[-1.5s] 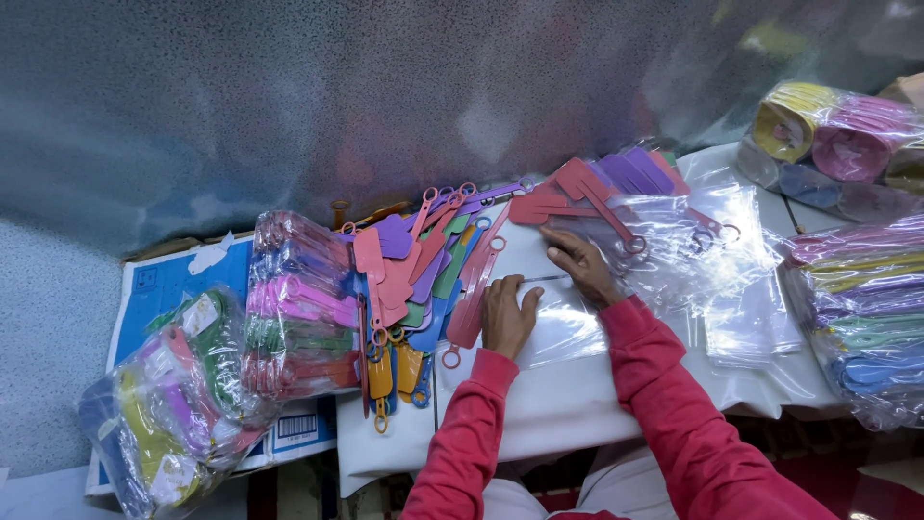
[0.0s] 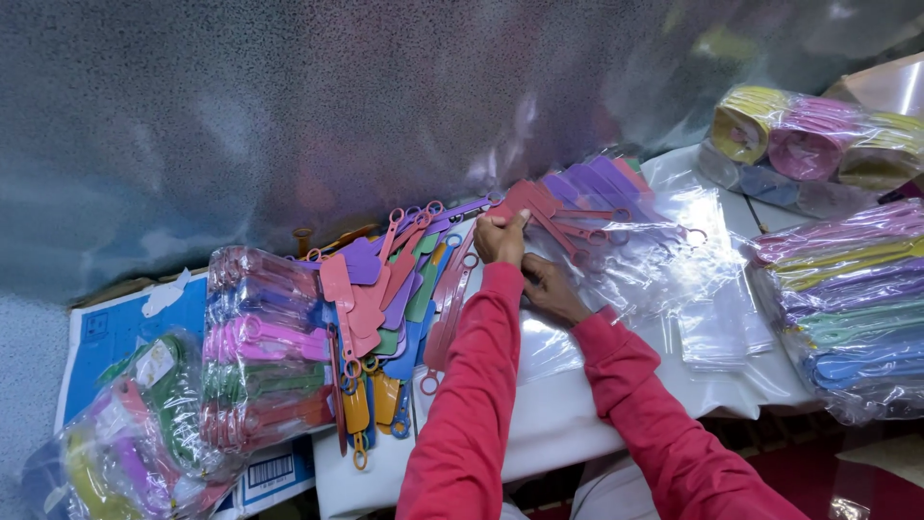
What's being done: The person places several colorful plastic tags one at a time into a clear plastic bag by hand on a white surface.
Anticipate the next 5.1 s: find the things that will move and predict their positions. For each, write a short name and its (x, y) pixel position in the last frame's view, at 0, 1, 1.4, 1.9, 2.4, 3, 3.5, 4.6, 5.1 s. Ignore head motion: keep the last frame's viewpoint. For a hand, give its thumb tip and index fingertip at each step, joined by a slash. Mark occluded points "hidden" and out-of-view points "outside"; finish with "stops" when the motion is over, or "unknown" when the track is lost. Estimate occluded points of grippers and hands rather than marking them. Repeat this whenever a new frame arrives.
pink tag in clear sleeve: (549, 217) (556, 230) (507, 243) stops
clear plastic sleeve bag: hidden hidden hidden hidden hidden (534, 336) (537, 342) (568, 282) (532, 229)
left hand: (525, 212)/(502, 221) (541, 214)/(524, 202) (584, 314)/(548, 273) (495, 230)/(504, 244) (511, 312)/(498, 292) (516, 341)/(503, 330) (520, 349)/(507, 327) (501, 274)/(494, 268) (511, 295)/(503, 291)
right hand: (508, 275)/(510, 275) (532, 282)/(527, 260) (532, 276)/(541, 236) (517, 271)/(512, 239) (521, 264)/(524, 231) (516, 270)/(524, 232) (507, 289)/(502, 263) (513, 286)/(514, 273) (517, 284)/(519, 268)

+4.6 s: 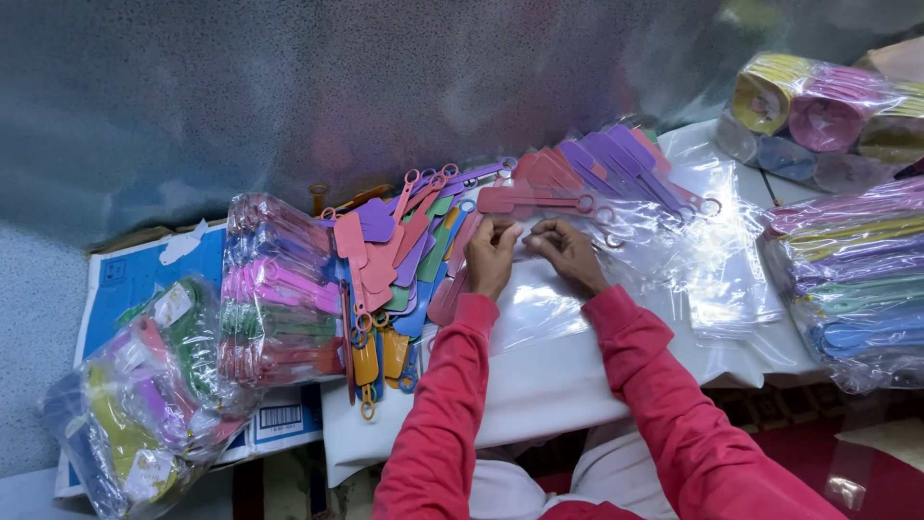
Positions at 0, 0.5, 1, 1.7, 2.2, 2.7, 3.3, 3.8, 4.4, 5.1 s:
pink plastic tag with ring handle: (446, 300) (446, 300) (446, 300) (446, 300) (456, 299) (491, 251) (500, 237) (480, 250) (494, 260) (495, 264)
pink plastic tag with ring handle: (459, 260) (459, 260) (459, 260) (459, 260) (482, 269) (484, 306) (487, 358) stops
clear plastic sleeve bag: (585, 238) (551, 186) (591, 221) (600, 210) (565, 172) (565, 170) (574, 169) (609, 201) stops
left hand: (520, 228)/(513, 223) (528, 250)/(520, 247) (525, 247)/(520, 245) (532, 297)/(521, 284) (486, 272)/(479, 267) (480, 261)/(458, 267) (518, 242)/(510, 224) (502, 260)/(491, 233) (517, 271)/(515, 244) (521, 275)/(518, 249)
right hand: (531, 239)/(532, 227) (535, 237)/(537, 223) (531, 249)/(531, 227) (543, 229)/(543, 220) (541, 228)/(543, 219) (543, 228)/(543, 218) (545, 224)/(546, 215) (549, 216)/(551, 213) (553, 219)/(556, 204) (549, 225)/(555, 205)

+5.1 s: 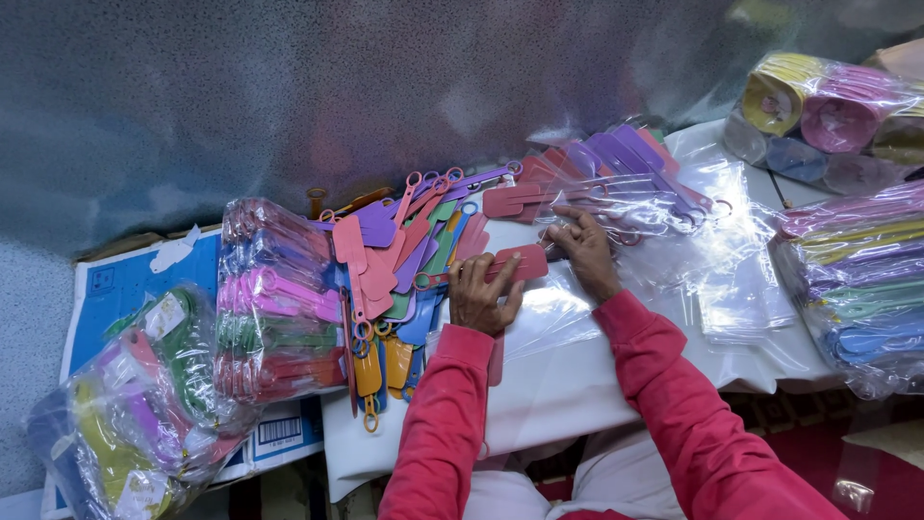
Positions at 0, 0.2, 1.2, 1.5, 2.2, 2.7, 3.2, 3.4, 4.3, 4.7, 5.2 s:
pink plastic tag with ring handle: (495, 269) (494, 268) (514, 248) (515, 247) (558, 222) (615, 205) (624, 193) (593, 189) (594, 174) stops
clear plastic sleeve bag: (606, 202) (604, 202) (604, 193) (609, 210) (616, 212) (615, 205) (615, 196) (582, 197) (596, 182) stops
clear plastic sleeve bag: hidden hidden hidden hidden hidden hidden hidden (545, 304) (544, 303) (557, 269) (572, 225)
left hand: (523, 281)/(519, 254) (521, 280)/(518, 253) (492, 265)/(485, 243) (494, 262)/(477, 240) (478, 244)/(459, 235) (536, 241)/(524, 230) (525, 242)/(495, 228) (515, 238)/(510, 233) (519, 287)/(507, 285) (512, 234)/(479, 214) (515, 227)/(510, 214)
right hand: (550, 228)/(556, 208) (550, 228)/(557, 207) (533, 251)/(533, 246) (551, 232)/(542, 228) (550, 224)/(545, 232) (538, 227)/(533, 233) (536, 240)/(530, 238) (539, 251)/(530, 249) (541, 237)/(534, 214) (533, 245)/(528, 241) (530, 253)/(528, 237)

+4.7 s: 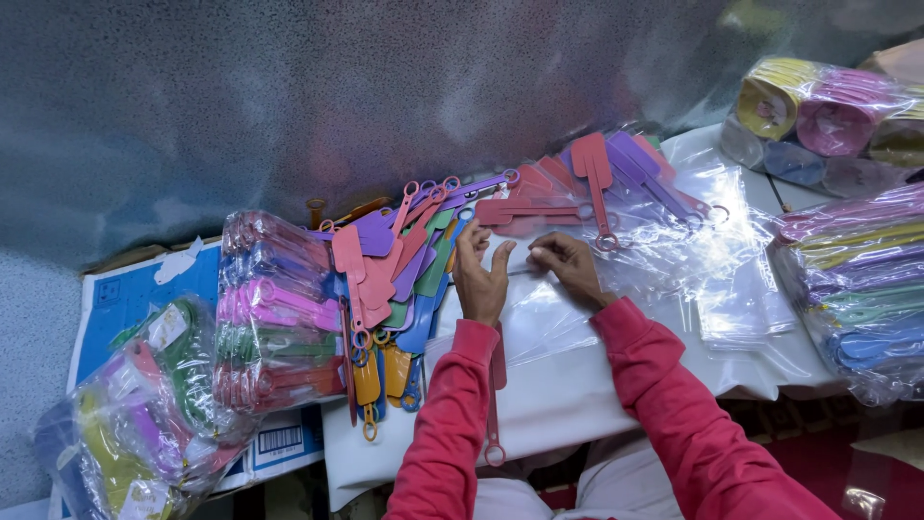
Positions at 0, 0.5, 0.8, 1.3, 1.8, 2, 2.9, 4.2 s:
pink plastic tag with ring handle: (497, 377) (497, 377) (497, 377) (497, 377) (489, 365) (485, 349) (501, 283) (494, 285)
clear plastic sleeve bag: (556, 274) (571, 230) (585, 229) (578, 179) (578, 177) (579, 176) (586, 178) (587, 196)
left hand: (510, 239)/(477, 221) (515, 233)/(509, 220) (525, 258)/(519, 250) (503, 321)/(488, 295) (508, 336)/(486, 317) (499, 328)/(496, 300) (535, 278)/(513, 251) (529, 285)/(524, 256)
right hand: (533, 250)/(528, 246) (529, 258)/(528, 242) (532, 252)/(535, 228) (550, 231)/(549, 228) (550, 230)/(549, 226) (549, 232)/(550, 223) (534, 248)/(541, 228) (539, 242)/(539, 222)

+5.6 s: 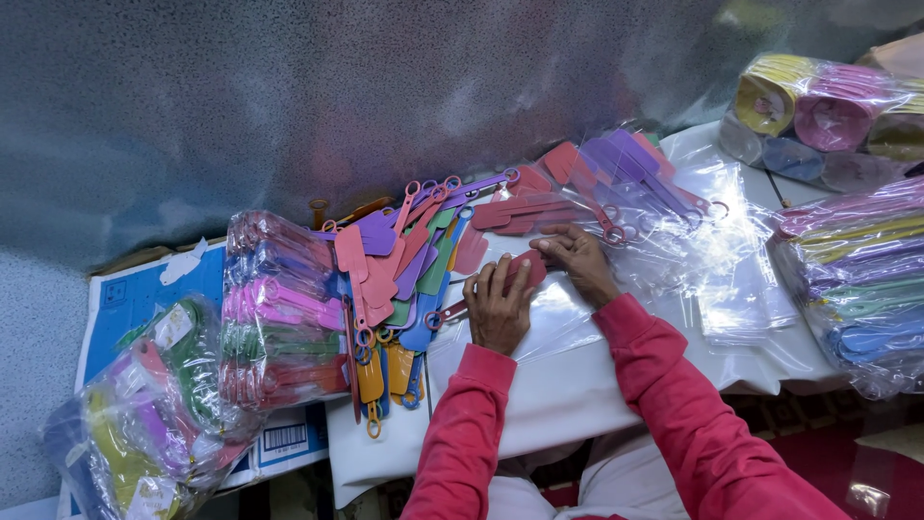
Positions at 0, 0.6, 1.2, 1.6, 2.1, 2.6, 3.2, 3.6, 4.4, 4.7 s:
pink plastic tag with ring handle: (498, 286) (501, 283) (498, 286) (496, 286) (496, 289) (499, 290) (498, 291) (506, 284) (506, 270) (508, 269)
clear plastic sleeve bag: (591, 199) (591, 199) (591, 198) (589, 192) (589, 191) (578, 188) (576, 188) (596, 206) (592, 210) (602, 213)
left hand: (534, 287)/(527, 260) (530, 284)/(523, 257) (533, 286)/(527, 260) (530, 286)/(525, 262) (532, 288)/(526, 264) (535, 293)/(531, 267) (533, 293)/(531, 268) (533, 284)/(512, 263) (513, 276)/(491, 260) (515, 277)/(495, 258)
right hand: (541, 242)/(542, 229) (533, 250)/(534, 236) (542, 241)/(542, 231) (543, 237)/(541, 230) (543, 236)/(540, 233) (546, 233)/(544, 235) (543, 233)/(540, 239) (538, 243)/(535, 241) (529, 256)/(530, 254) (539, 246)/(535, 248)

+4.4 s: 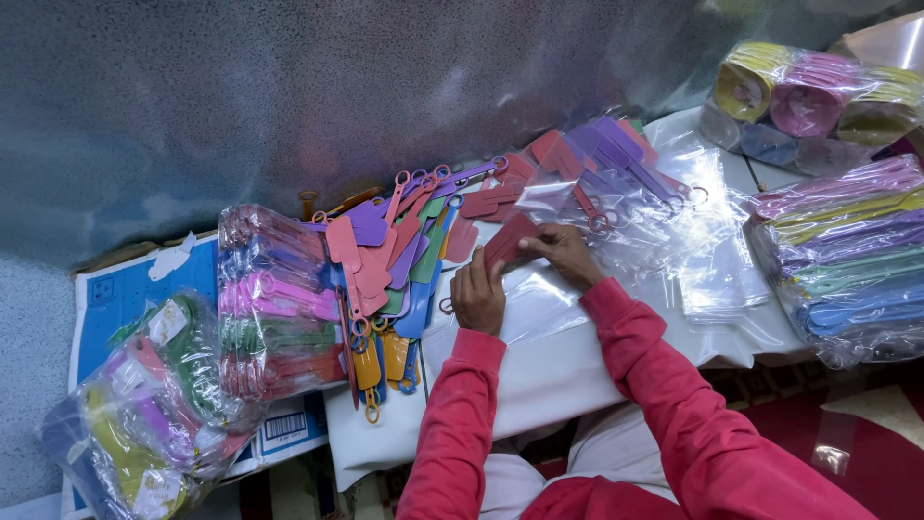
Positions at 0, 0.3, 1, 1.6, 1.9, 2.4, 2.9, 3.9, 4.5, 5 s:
pink plastic tag with ring handle: (495, 256) (497, 254) (506, 238) (521, 224) (524, 221) (544, 214) (599, 199) (570, 171) stops
clear plastic sleeve bag: (577, 195) (587, 197) (595, 199) (598, 201) (599, 199) (597, 197) (590, 202) (573, 180) stops
clear plastic sleeve bag: hidden hidden hidden hidden hidden (515, 296) (515, 296) (515, 296) (521, 285) (530, 278)
left hand: (502, 261)/(481, 246) (504, 262)/(484, 244) (489, 261)/(481, 245) (461, 246)/(453, 243) (459, 261)/(453, 258) (475, 247)/(461, 244) (521, 239)/(515, 226) (551, 245)/(560, 268) (486, 278)/(474, 268) (482, 263)/(478, 258)
right hand: (517, 241)/(518, 239) (526, 231)/(523, 233) (530, 230)/(522, 231) (523, 232)/(521, 242) (524, 227)/(517, 238) (524, 232)/(521, 239) (523, 233)/(524, 237) (525, 253)/(514, 217) stops

